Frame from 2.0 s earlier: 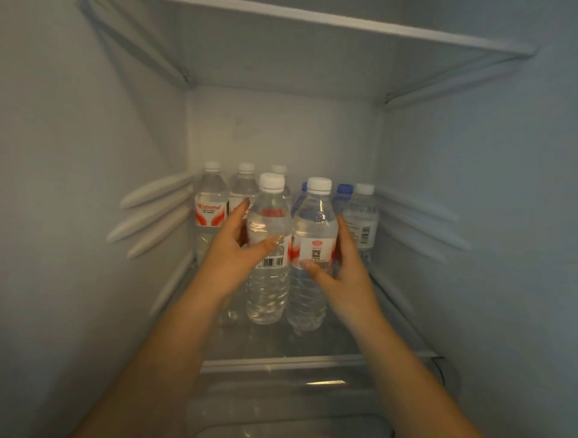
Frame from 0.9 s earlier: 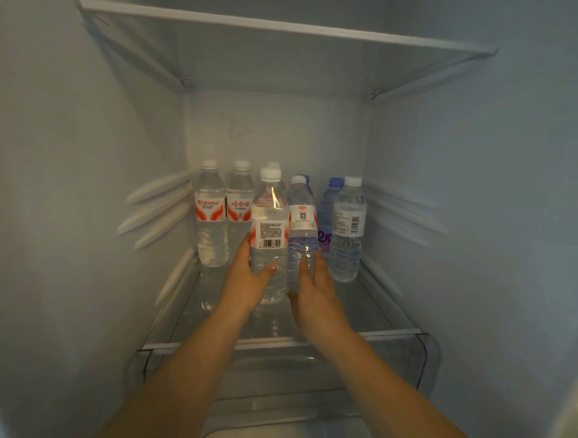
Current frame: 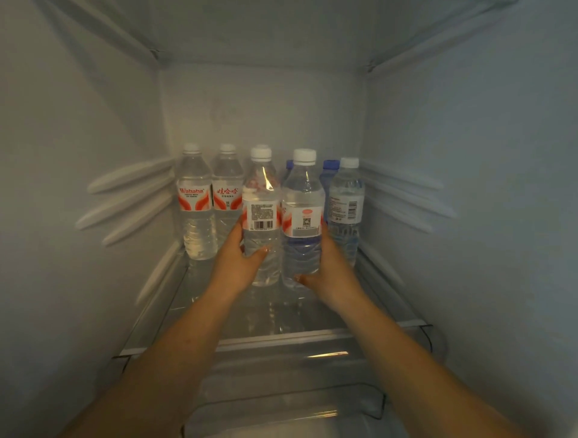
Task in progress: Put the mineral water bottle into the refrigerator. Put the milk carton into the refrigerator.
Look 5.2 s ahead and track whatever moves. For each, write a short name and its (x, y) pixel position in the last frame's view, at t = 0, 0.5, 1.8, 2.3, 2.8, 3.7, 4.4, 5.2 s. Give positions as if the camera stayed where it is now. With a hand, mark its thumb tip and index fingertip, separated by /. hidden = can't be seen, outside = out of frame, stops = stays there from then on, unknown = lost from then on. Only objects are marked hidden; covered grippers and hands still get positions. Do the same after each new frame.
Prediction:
clear water bottle with red and white label: (262, 219) (269, 215) (276, 211) (276, 211) hidden hidden hidden hidden
clear water bottle with red and white label: (303, 219) (306, 213) (311, 211) (311, 211) hidden hidden hidden hidden
left hand: (270, 241)/(250, 209) (277, 240)/(258, 207) (265, 270)/(242, 228) outside unknown
right hand: (280, 268)/(300, 217) (300, 251)/(322, 203) (301, 283)/(306, 237) outside unknown

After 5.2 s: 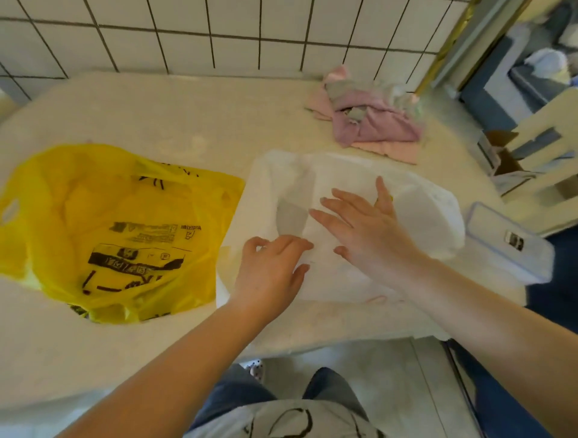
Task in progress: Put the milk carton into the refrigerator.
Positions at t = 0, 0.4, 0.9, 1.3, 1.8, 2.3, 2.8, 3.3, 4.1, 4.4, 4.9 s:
white plastic bag: (334, 226) (336, 236) (364, 234) (343, 239) (334, 241) (318, 245) (306, 238) (303, 236) (327, 230) (335, 230) (341, 235)
left hand: (302, 267)/(305, 248) (348, 255)/(337, 224) (477, 221)/(477, 191) (397, 235)/(400, 219) (325, 218)/(329, 172) (276, 171)/(293, 153) (250, 161)/(260, 152) (242, 156)/(250, 139) (361, 265)/(356, 242) (398, 281)/(378, 274) (383, 314)/(370, 283)
right hand: (345, 248)/(320, 208) (396, 207)/(373, 193) (502, 175)/(479, 158) (440, 201)/(421, 181) (374, 189)/(354, 179) (333, 173)/(332, 168) (301, 160)/(293, 153) (318, 146)/(302, 146) (384, 253)/(355, 231) (421, 252)/(414, 245) (424, 275)/(402, 261)

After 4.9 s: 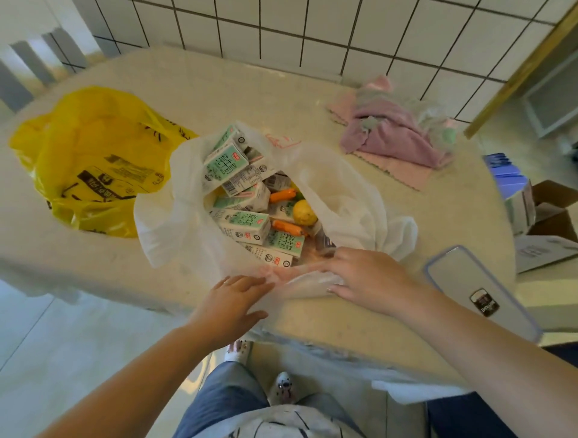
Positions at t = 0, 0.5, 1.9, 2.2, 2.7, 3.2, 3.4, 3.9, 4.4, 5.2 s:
white plastic bag: (275, 221) (268, 212) stops
small green and white milk carton: (223, 165) (223, 165) (172, 123) (28, 118) outside hidden hidden hidden outside outside
small green and white milk carton: (250, 174) (250, 174) (205, 101) (101, 104) outside hidden hidden outside outside outside
left hand: (270, 307)/(277, 274) (226, 197)/(231, 175) (169, 125)/(155, 93) (22, 116)/outside outside unknown
right hand: (323, 282)/(311, 263) (249, 207)/(244, 186) (197, 110)/(194, 53) (95, 113)/(61, 36) outside unknown

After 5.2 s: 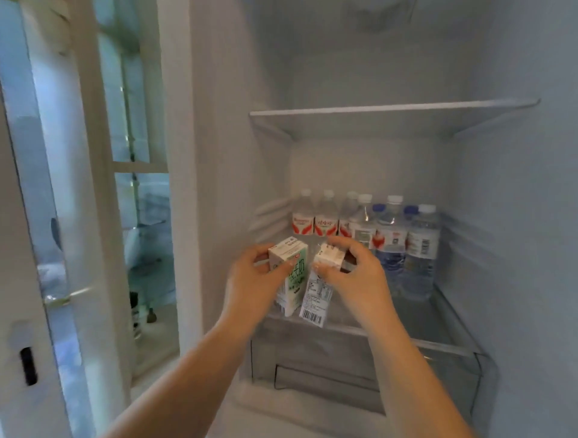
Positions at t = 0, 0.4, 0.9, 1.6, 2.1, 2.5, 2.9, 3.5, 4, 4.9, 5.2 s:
small green and white milk carton: (289, 275) (304, 263) (301, 266) (290, 258) (284, 257) (281, 259) (281, 259) hidden hidden hidden hidden
small green and white milk carton: (322, 284) (323, 274) (322, 278) (305, 259) (299, 257) (297, 261) (297, 261) hidden hidden hidden hidden
left hand: (292, 259)/(279, 243) (311, 255)/(301, 244) (313, 267)/(299, 246) (310, 267)/(287, 242) (301, 265)/(282, 240) (295, 278)/(282, 252) (309, 368)/(306, 314) unknown
right hand: (313, 266)/(322, 239) (314, 265)/(323, 241) (314, 290)/(327, 260) (301, 274)/(310, 253) (296, 271)/(304, 250) (301, 265)/(317, 240) (344, 364)/(367, 317) unknown

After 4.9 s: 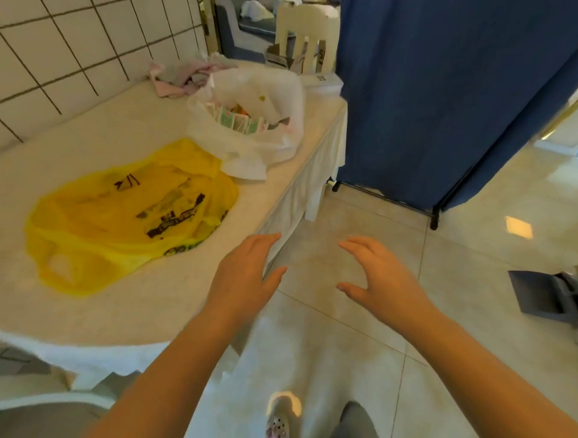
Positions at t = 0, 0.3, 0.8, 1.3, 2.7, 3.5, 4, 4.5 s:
small green and white milk carton: (227, 118) (227, 118) (227, 118) (220, 112) (234, 140) (190, 123) (164, 334) hidden
small green and white milk carton: (255, 126) (255, 126) (255, 126) (257, 122) (249, 125) (197, 91) (149, 261) hidden
left hand: (283, 265)/(277, 232) (288, 187)/(279, 168) (261, 128)/(246, 116) (248, 115)/(242, 104) (249, 142)/(231, 124) (194, 113)/(167, 93) (174, 315)/(106, 329) unknown
right hand: (333, 282)/(337, 235) (331, 187)/(329, 158) (288, 123)/(275, 104) (262, 116)/(248, 102) (252, 122)/(232, 110) (207, 92)/(181, 68) (172, 254)/(111, 239) unknown

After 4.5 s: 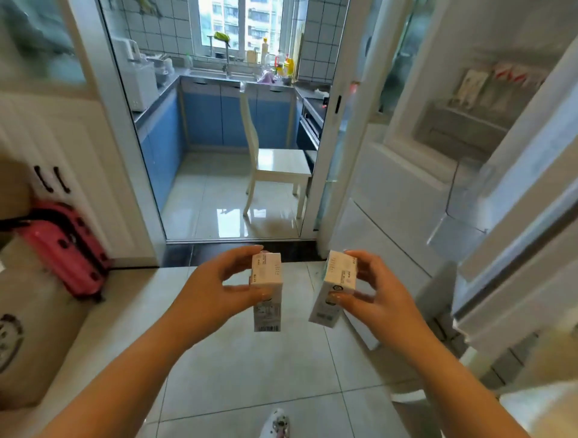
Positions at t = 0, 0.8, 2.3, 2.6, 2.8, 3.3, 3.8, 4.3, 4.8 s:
small green and white milk carton: (266, 292) (307, 116) (482, 82) (482, 87) (484, 92) (484, 96) (485, 94) stops
small green and white milk carton: (333, 288) (333, 120) (495, 89) (495, 95) (496, 95) (497, 97) (497, 97) (494, 90) (494, 90)
left hand: (269, 289)/(265, 246) (309, 118)/(312, 98) (491, 78)/(499, 65) (490, 86)/(502, 70) (480, 102)/(502, 73) (475, 104)/(496, 79) (478, 101)/(497, 76) (473, 103)/(486, 82) (433, 148)/(454, 134)
right hand: (331, 294)/(342, 254) (332, 125)/(341, 108) (498, 84)/(515, 72) (498, 90)/(516, 82) (489, 99)/(513, 87) (489, 103)/(505, 93) (487, 103)/(504, 92) (487, 103)/(510, 87) (440, 146)/(464, 137)

